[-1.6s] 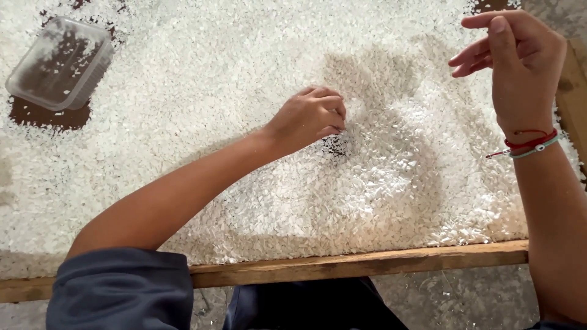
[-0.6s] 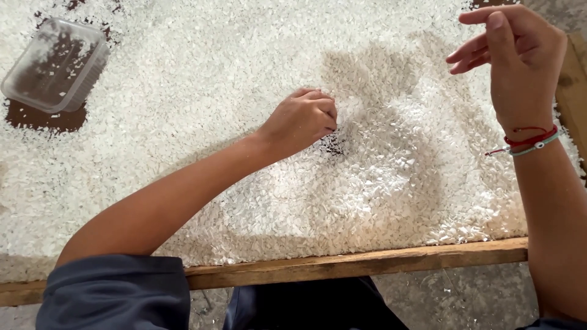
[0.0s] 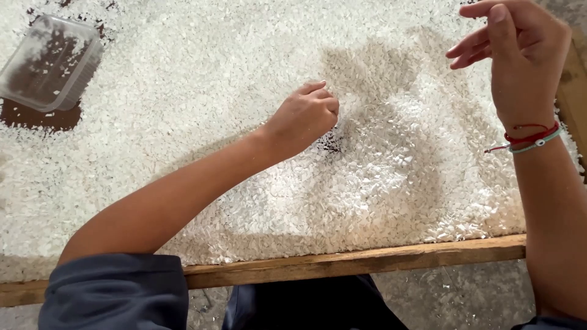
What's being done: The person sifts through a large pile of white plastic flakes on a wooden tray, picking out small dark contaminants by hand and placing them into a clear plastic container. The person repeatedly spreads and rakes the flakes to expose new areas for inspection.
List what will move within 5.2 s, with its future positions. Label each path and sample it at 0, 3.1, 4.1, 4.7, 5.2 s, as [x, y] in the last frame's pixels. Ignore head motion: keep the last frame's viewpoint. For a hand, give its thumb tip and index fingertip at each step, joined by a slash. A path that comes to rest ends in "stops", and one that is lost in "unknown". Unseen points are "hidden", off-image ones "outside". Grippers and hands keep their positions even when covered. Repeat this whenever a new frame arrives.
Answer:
pile of white plastic flakes: [261, 106] [261, 106] [254, 134] [237, 149] [218, 154]
left hand: [325, 115]/[328, 129] [113, 132]/[117, 125] [160, 122]/[177, 128] [172, 132]/[186, 137] [174, 111]/[153, 80]
right hand: [495, 1]/[462, 16] [405, 101]/[392, 101] [297, 132]/[266, 123] [248, 168]/[219, 156] [200, 194]/[183, 180]

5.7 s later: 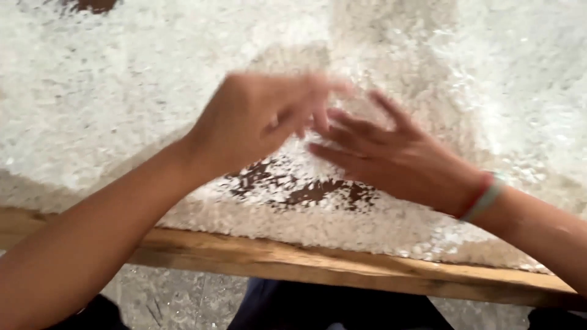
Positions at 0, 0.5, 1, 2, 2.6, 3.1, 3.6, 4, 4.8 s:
pile of white plastic flakes: [312, 101] [373, 102] [426, 102] [459, 107] [486, 111] [508, 105] [476, 76] [515, 88] [504, 94]
left hand: [325, 100]/[344, 98] [467, 265]/[507, 277] [502, 164]/[566, 156] [565, 148]/outside outside outside outside outside outside

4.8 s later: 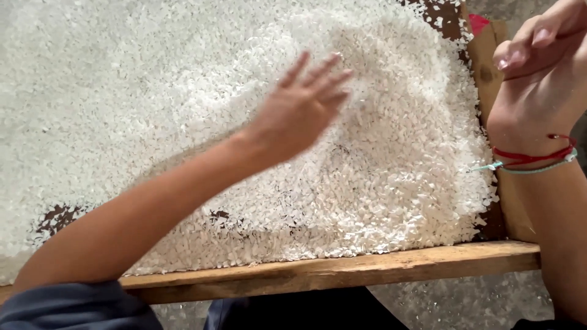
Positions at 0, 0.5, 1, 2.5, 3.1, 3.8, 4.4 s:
pile of white plastic flakes: [234, 110] [228, 109] [228, 109] [221, 111] [200, 100] [177, 89] [171, 88]
left hand: [343, 111]/[355, 95] [321, 110]/[325, 105] [316, 109]/[321, 112] [324, 183]/[340, 138] [197, 127]/[204, 121] [218, 165]/[227, 162] [211, 152]/[215, 142]
right hand: outside/[547, 36] [579, 12]/[550, 40] outside/[552, 38] [512, 11]/[489, 15] [284, 46]/[273, 4] [268, 31]/outside [238, 59]/[230, 21]

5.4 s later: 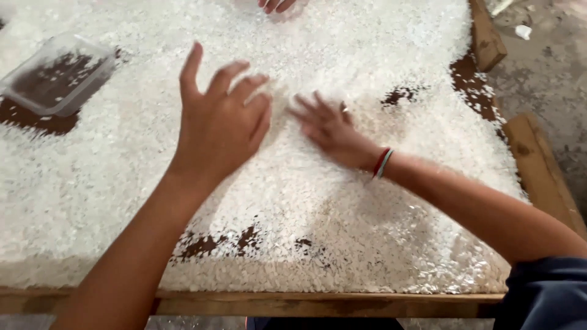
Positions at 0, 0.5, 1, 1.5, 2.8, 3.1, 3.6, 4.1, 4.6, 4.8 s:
pile of white plastic flakes: [275, 138] [264, 138] [256, 132] [261, 138] [228, 126] [237, 132] [237, 134] [221, 126] [218, 129] [218, 129]
handful of white plastic flakes: hidden hidden hidden hidden hidden hidden hidden hidden [231, 202] [229, 190]
handful of white plastic flakes: hidden hidden hidden hidden hidden hidden hidden hidden [335, 202] [328, 179]
left hand: [271, 105]/[266, 107] [254, 139]/[256, 140] [260, 142]/[262, 141] [255, 138]/[257, 135] [271, 191]/[285, 177] [323, 176]/[321, 172] [289, 127]/[299, 129] [259, 239]/[277, 206] [232, 212]/[250, 203] [233, 184]/[244, 178]
right hand: [302, 135]/[287, 111] [343, 82]/[333, 64] [271, 168]/[259, 147] [307, 137]/[302, 94] [382, 132]/[383, 133] [376, 125]/[372, 123] [349, 165]/[346, 119] [299, 230]/[279, 189] [330, 215]/[313, 205] [322, 191]/[304, 179]

